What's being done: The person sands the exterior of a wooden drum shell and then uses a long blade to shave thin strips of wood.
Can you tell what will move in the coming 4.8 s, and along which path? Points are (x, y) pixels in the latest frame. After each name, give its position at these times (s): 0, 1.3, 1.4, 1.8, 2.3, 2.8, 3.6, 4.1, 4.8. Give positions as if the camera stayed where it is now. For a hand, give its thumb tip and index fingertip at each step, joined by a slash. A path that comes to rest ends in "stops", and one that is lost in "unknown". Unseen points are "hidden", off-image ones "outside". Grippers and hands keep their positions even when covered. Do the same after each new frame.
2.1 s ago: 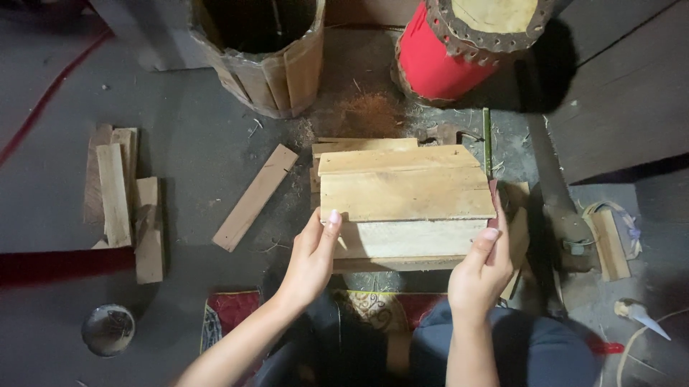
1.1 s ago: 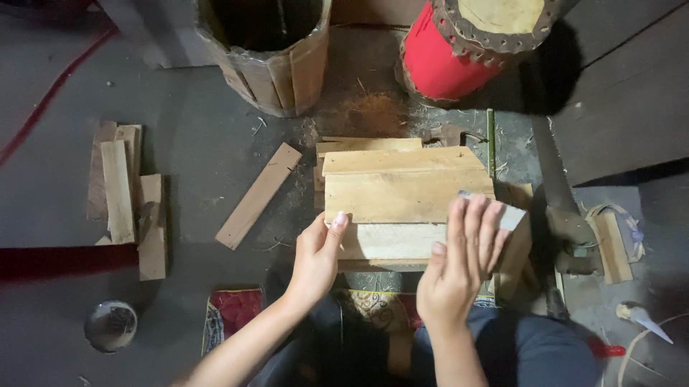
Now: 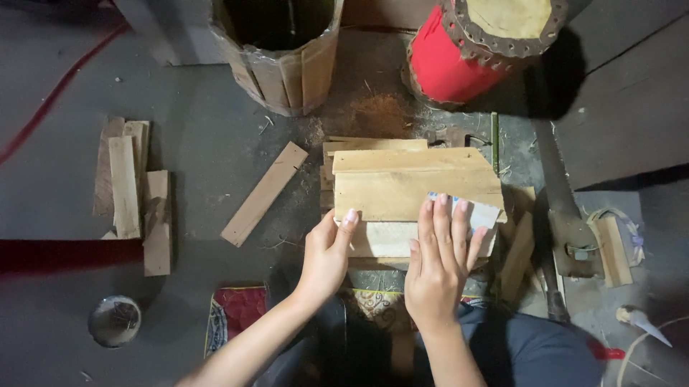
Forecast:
piece of sandpaper: (463, 217) (449, 251) (458, 257) (462, 235) (506, 248) (477, 227) (440, 219) (437, 215) (432, 211)
left hand: (352, 215)/(359, 216) (351, 216)/(358, 214) (351, 216)/(358, 214) (351, 216)/(358, 213) (351, 217)/(359, 215) (354, 221)/(365, 219) (363, 226)/(368, 237) (361, 225)/(368, 233) (357, 224)/(365, 226)
right hand: (413, 241)/(424, 203) (424, 289)/(432, 256) (439, 298)/(455, 264) (413, 255)/(432, 221) (478, 287)/(502, 249) (436, 261)/(448, 220) (402, 251)/(402, 209) (398, 244)/(397, 198) (388, 239)/(395, 193)

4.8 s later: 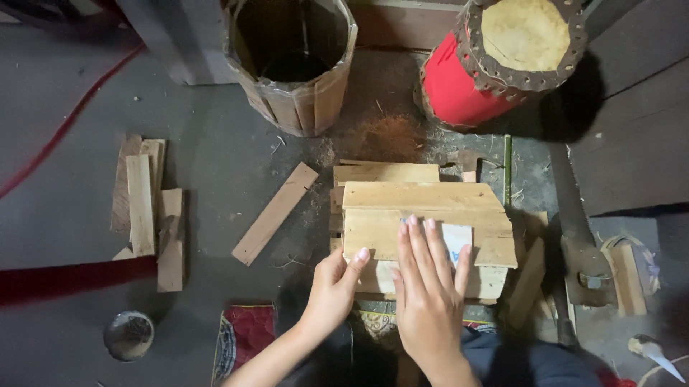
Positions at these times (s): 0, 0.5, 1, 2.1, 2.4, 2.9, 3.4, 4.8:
piece of sandpaper: (439, 247) (432, 245) (431, 250) (423, 257) (423, 260) (423, 259) (423, 260) (420, 249)
right hand: (394, 272)/(402, 228) (389, 273)/(396, 230) (388, 275)/(393, 232) (384, 281)/(399, 235) (377, 283)/(400, 235) (374, 284)/(384, 239) (379, 283)/(384, 239) (382, 268)/(386, 224)

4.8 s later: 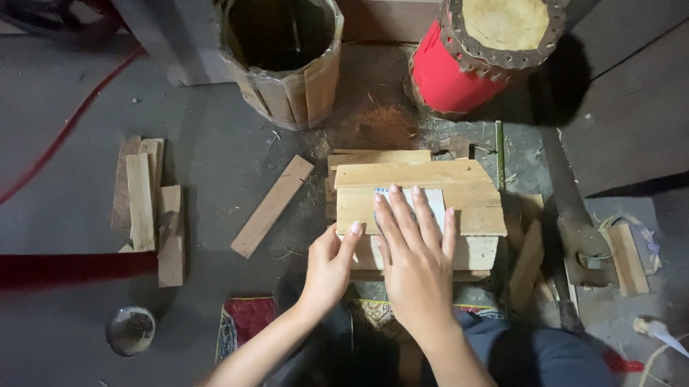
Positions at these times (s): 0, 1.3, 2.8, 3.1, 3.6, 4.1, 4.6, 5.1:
right hand: (377, 241)/(378, 197) (376, 246)/(380, 201) (374, 256)/(378, 210) (371, 243)/(379, 200) (372, 241)/(379, 198) (376, 246)/(381, 202) (380, 242)/(386, 197) (379, 252)/(390, 206)

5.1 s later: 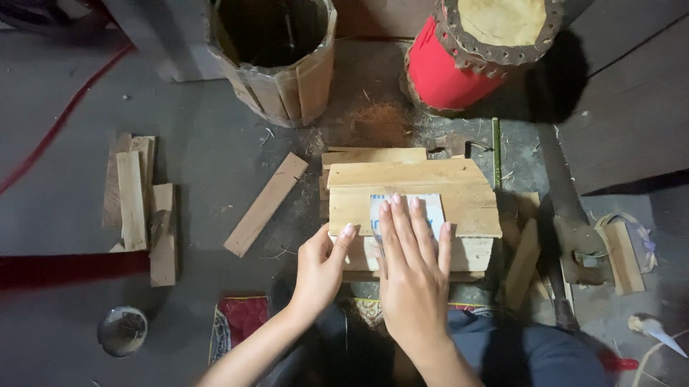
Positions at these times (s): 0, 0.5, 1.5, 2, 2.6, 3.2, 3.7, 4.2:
right hand: (374, 252)/(384, 206) (369, 249)/(378, 204) (364, 247)/(373, 202) (363, 247)/(368, 204) (362, 241)/(368, 197) (361, 241)/(368, 195) (362, 242)/(368, 194) (361, 237)/(369, 189)

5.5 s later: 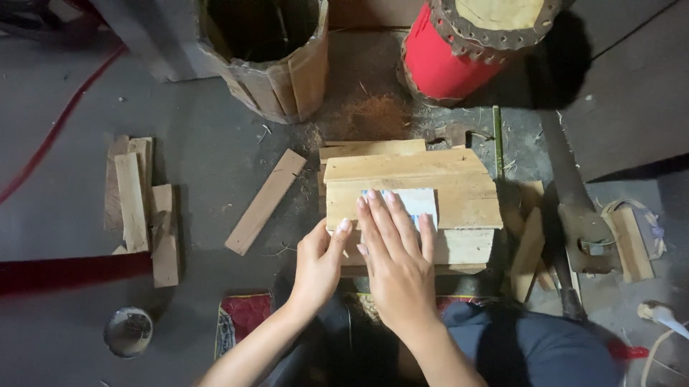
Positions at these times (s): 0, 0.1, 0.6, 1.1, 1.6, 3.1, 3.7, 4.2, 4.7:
light wooden slat drum shell: (411, 212) (412, 209) (411, 207) (411, 209) (413, 211) (405, 189) (400, 200) stops
piece of sandpaper: (402, 216) (402, 214) (402, 214) (402, 214) hidden (505, 239) (485, 222) (442, 228) (439, 217)
left hand: (346, 225)/(353, 225) (346, 225)/(353, 226) (346, 225)/(353, 226) (345, 223)/(354, 228) (334, 217)/(344, 220) (358, 239)/(349, 214) (349, 234)/(354, 231) stops
right hand: (361, 246)/(361, 201) (362, 243)/(361, 198) (361, 240)/(360, 196) (362, 240)/(362, 195) (549, 264)/(585, 221) (496, 232)/(485, 205) (467, 258)/(485, 222) (407, 263)/(416, 221) (402, 249)/(412, 205)

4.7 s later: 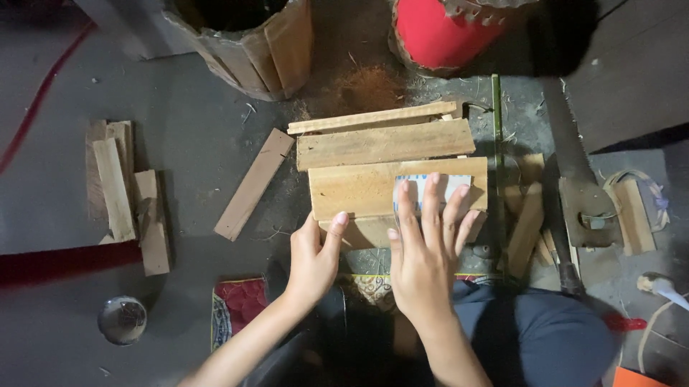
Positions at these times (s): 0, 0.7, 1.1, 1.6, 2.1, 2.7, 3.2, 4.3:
piece of sandpaper: (433, 199) (423, 212) (421, 214) (415, 215) (414, 208) (416, 200) (413, 208) (494, 174)
left hand: (343, 218)/(344, 218) (343, 218)/(342, 219) (342, 219)/(343, 217) (343, 218)/(343, 217) (343, 216)/(342, 214) (342, 217)/(342, 214) (344, 217)/(344, 217) (318, 202)/(294, 159)
right hand: (394, 233)/(404, 186) (381, 242)/(390, 200) (378, 242)/(387, 203) (374, 242)/(383, 203) (374, 238)/(384, 197) (375, 227)/(383, 185) (370, 239)/(378, 199) (501, 196)/(500, 174)

